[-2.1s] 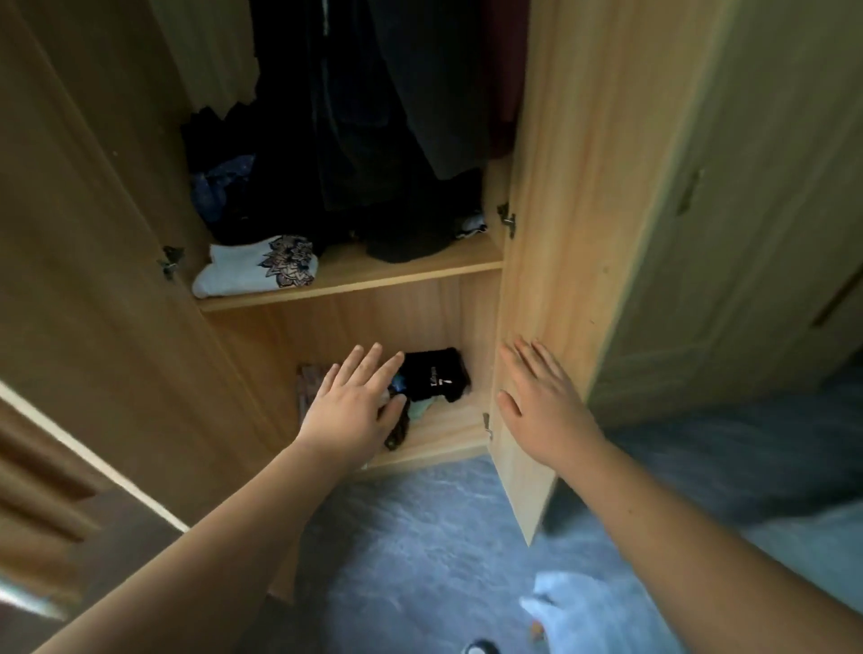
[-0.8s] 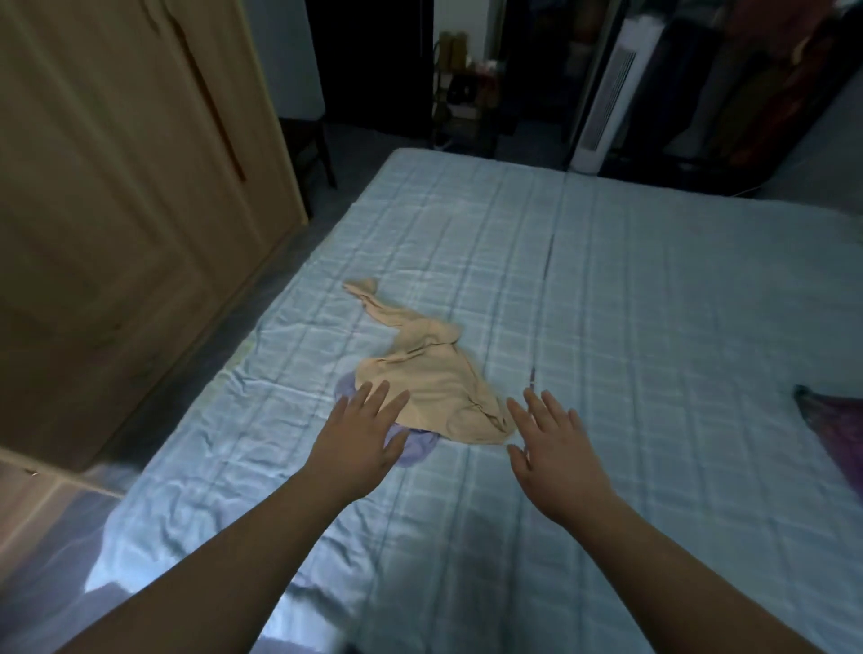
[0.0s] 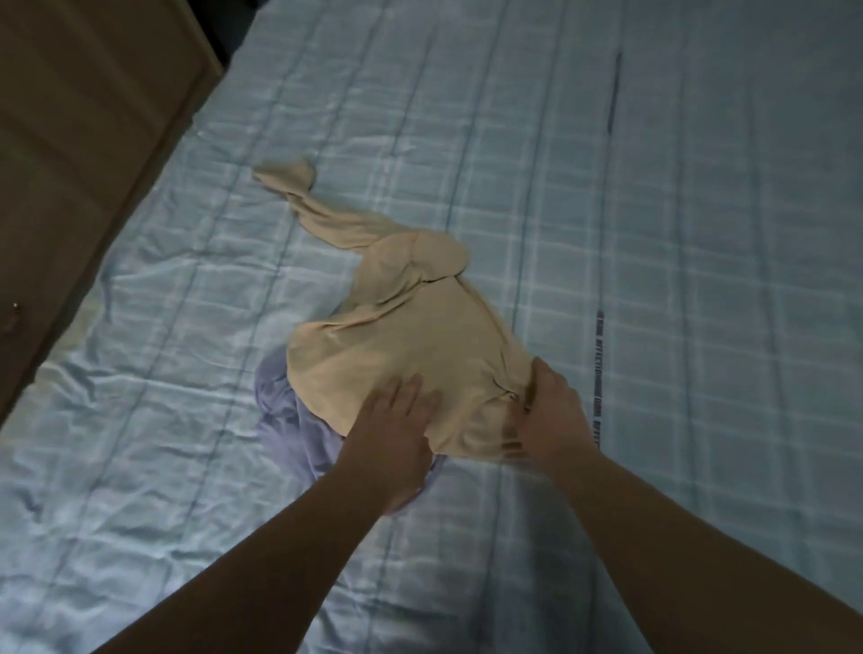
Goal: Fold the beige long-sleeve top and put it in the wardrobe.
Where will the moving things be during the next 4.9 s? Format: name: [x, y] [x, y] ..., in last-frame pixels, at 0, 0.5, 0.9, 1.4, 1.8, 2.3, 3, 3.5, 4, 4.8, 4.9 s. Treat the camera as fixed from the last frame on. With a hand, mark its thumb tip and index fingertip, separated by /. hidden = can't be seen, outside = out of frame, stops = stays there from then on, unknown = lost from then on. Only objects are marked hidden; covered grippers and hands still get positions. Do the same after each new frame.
beige long-sleeve top: [411, 344] [401, 371] [390, 419] [361, 520] [349, 548] [415, 605] outside outside hidden hidden hidden
left hand: [428, 444]/[433, 400] [427, 455]/[409, 426] [372, 507]/[365, 499] outside outside [357, 631]/[393, 609] unknown
right hand: [520, 404]/[532, 371] [428, 564]/[388, 510] outside/[491, 545] outside/[439, 620] outside outside outside outside unknown

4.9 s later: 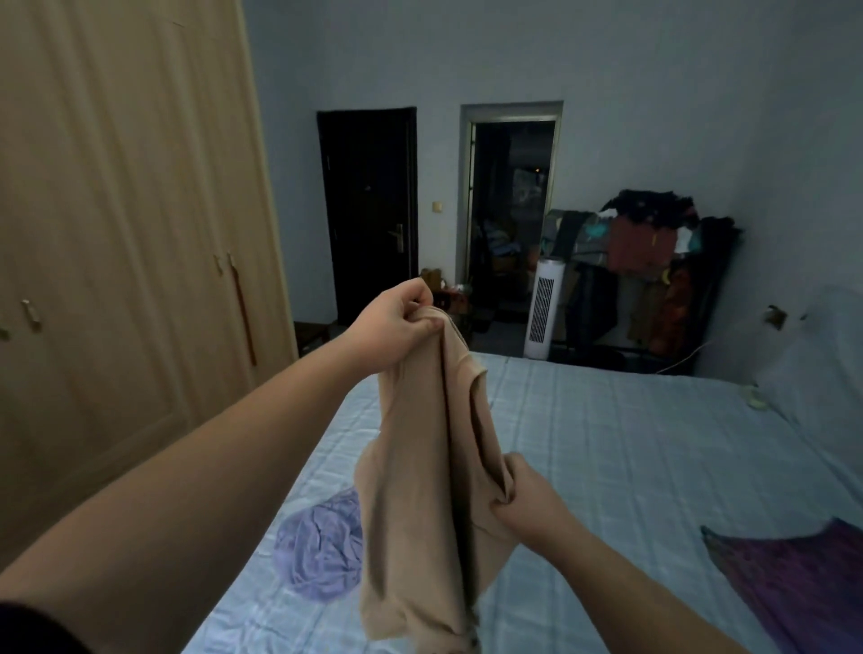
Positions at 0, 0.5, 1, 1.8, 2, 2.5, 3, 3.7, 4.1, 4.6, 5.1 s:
beige long-sleeve top: [425, 485] [437, 438] [415, 495] [451, 610] [478, 590] [503, 579] [505, 599] [496, 614] [495, 636] [497, 643] [529, 625]
left hand: [440, 317]/[427, 315] [380, 298]/[359, 305] [303, 343]/[285, 354] [388, 425]/[383, 429] [433, 460]/[424, 464] [460, 495]/[454, 497] [469, 525]/[467, 513] outside outside outside outside
right hand: [491, 497]/[493, 484] [615, 395]/[603, 401] [632, 385]/[636, 408] [604, 465]/[629, 490] [578, 481]/[595, 497] [563, 516]/[576, 532] [555, 543]/[560, 533] outside outside outside outside

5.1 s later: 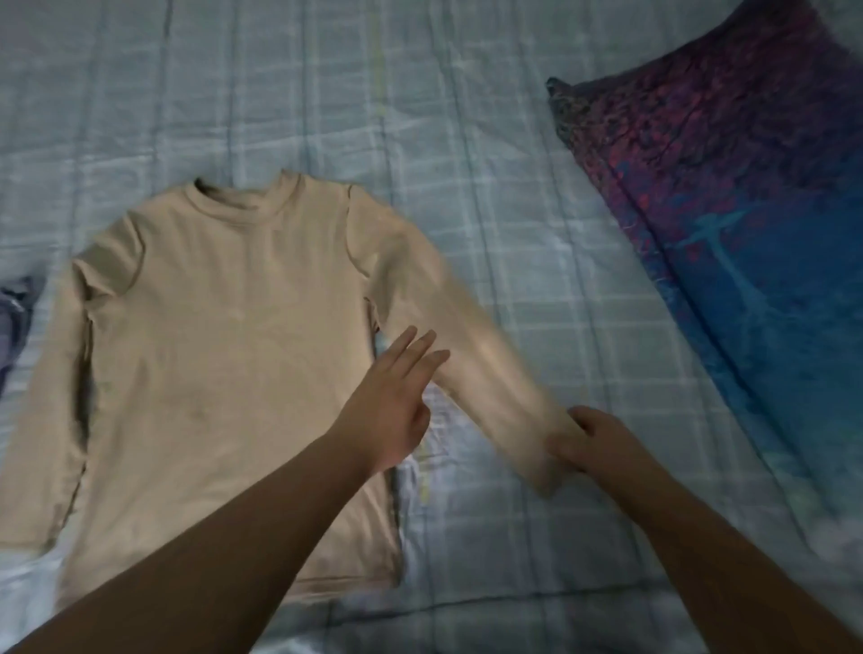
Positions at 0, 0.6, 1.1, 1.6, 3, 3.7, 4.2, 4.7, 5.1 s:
beige long-sleeve top: [236, 378] [304, 329] [314, 300] [305, 309] [142, 372] [64, 390] outside outside outside
left hand: [414, 400]/[440, 353] [546, 299]/[540, 276] [490, 254]/[502, 244] [505, 253]/[513, 239] outside outside/[5, 515] outside outside outside
right hand: [542, 439]/[551, 440] [723, 319]/[708, 325] [708, 322]/[702, 327] [712, 320]/[708, 327] [91, 287]/[92, 280] [51, 400]/[0, 393] outside [84, 348]/[59, 303] [51, 328]/[37, 295]

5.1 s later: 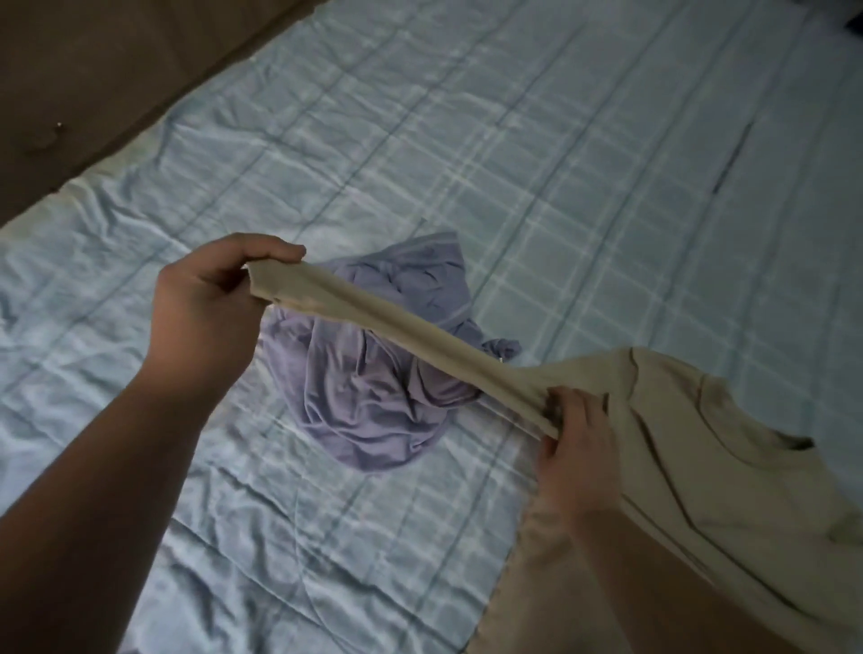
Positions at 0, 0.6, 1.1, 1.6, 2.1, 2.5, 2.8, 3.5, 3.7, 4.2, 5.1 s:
beige long-sleeve top: [667, 526] [660, 488] [650, 465] [647, 510] [784, 631] [712, 589] [706, 607] outside outside outside outside
left hand: [277, 288]/[296, 260] [292, 359]/[284, 373] [243, 316]/[231, 318] [246, 305]/[256, 322] [711, 403]/[690, 417] outside outside/[856, 610] outside outside outside [697, 543]/[731, 586]
right hand: [550, 444]/[552, 397] [530, 385]/[519, 370] [555, 345]/[556, 333] [502, 405]/[526, 371] [677, 552]/[697, 501] outside outside outside outside outside outside

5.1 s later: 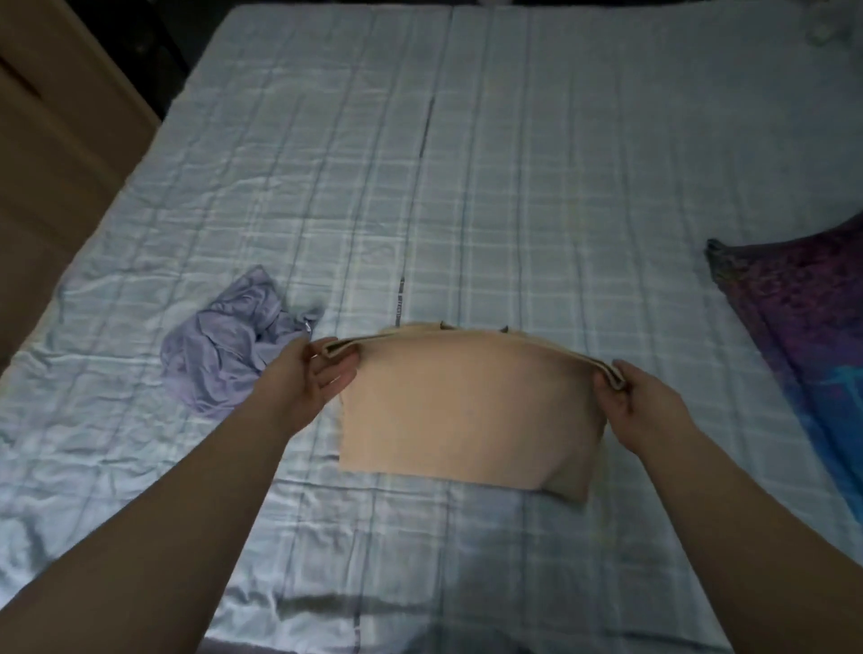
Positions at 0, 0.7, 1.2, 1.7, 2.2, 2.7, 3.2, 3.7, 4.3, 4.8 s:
beige long-sleeve top: [469, 411] [469, 398] [469, 398] [494, 411] [477, 404] [407, 380] [398, 379] [404, 383] [408, 394] [389, 403]
left hand: [313, 337]/[335, 347] [406, 399]/[401, 370] [467, 382]/[473, 360] [567, 376]/[585, 371] [540, 355]/[553, 348] [362, 335]/[380, 333] [358, 362]/[372, 345] [384, 420]/[392, 394] [382, 349]/[375, 345] [347, 387]/[355, 356]
right hand: [628, 342]/[609, 349] [528, 413]/[534, 386] [558, 429]/[568, 405] [563, 455]/[574, 454] [546, 454]/[558, 451] [352, 429]/[355, 415] [382, 425]/[380, 401] [415, 437]/[420, 405] [437, 353]/[443, 346] [444, 395]/[420, 379]

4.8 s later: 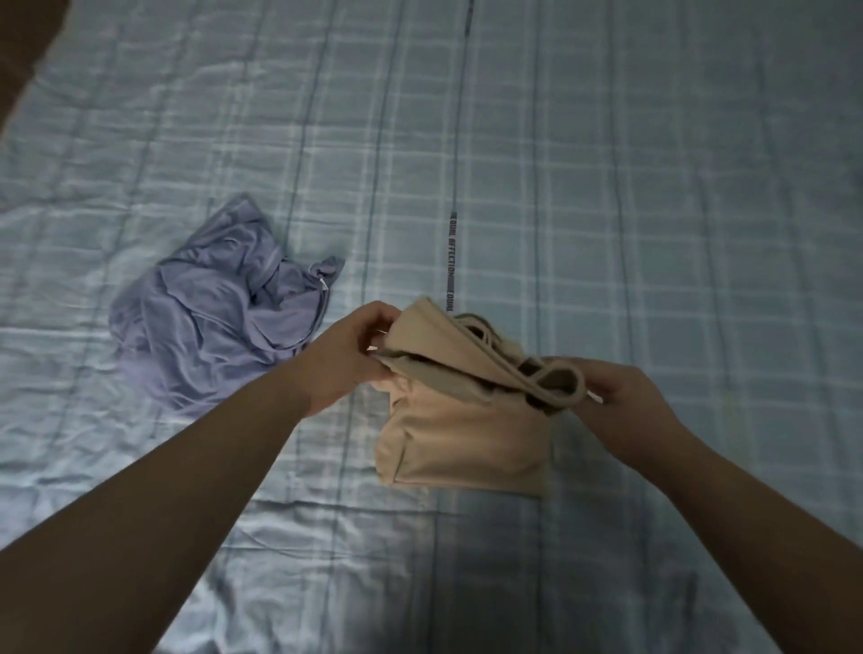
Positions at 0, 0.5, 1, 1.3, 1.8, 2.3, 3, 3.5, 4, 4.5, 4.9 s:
beige long-sleeve top: [469, 405] [465, 427] [453, 422] [471, 431] [471, 431] [466, 426] [457, 527] hidden hidden hidden hidden
left hand: [405, 382]/[411, 332] [394, 393]/[416, 386] [409, 409]/[417, 415] [462, 409]/[468, 369] [440, 445]/[461, 411] [397, 455]/[435, 417] [334, 466]/[352, 472] unknown
right hand: [557, 395]/[531, 374] [557, 433]/[519, 419] [491, 415]/[484, 376] [491, 440]/[480, 397] [518, 462]/[498, 424] [541, 480]/[501, 421] [571, 421]/[556, 423] outside unknown

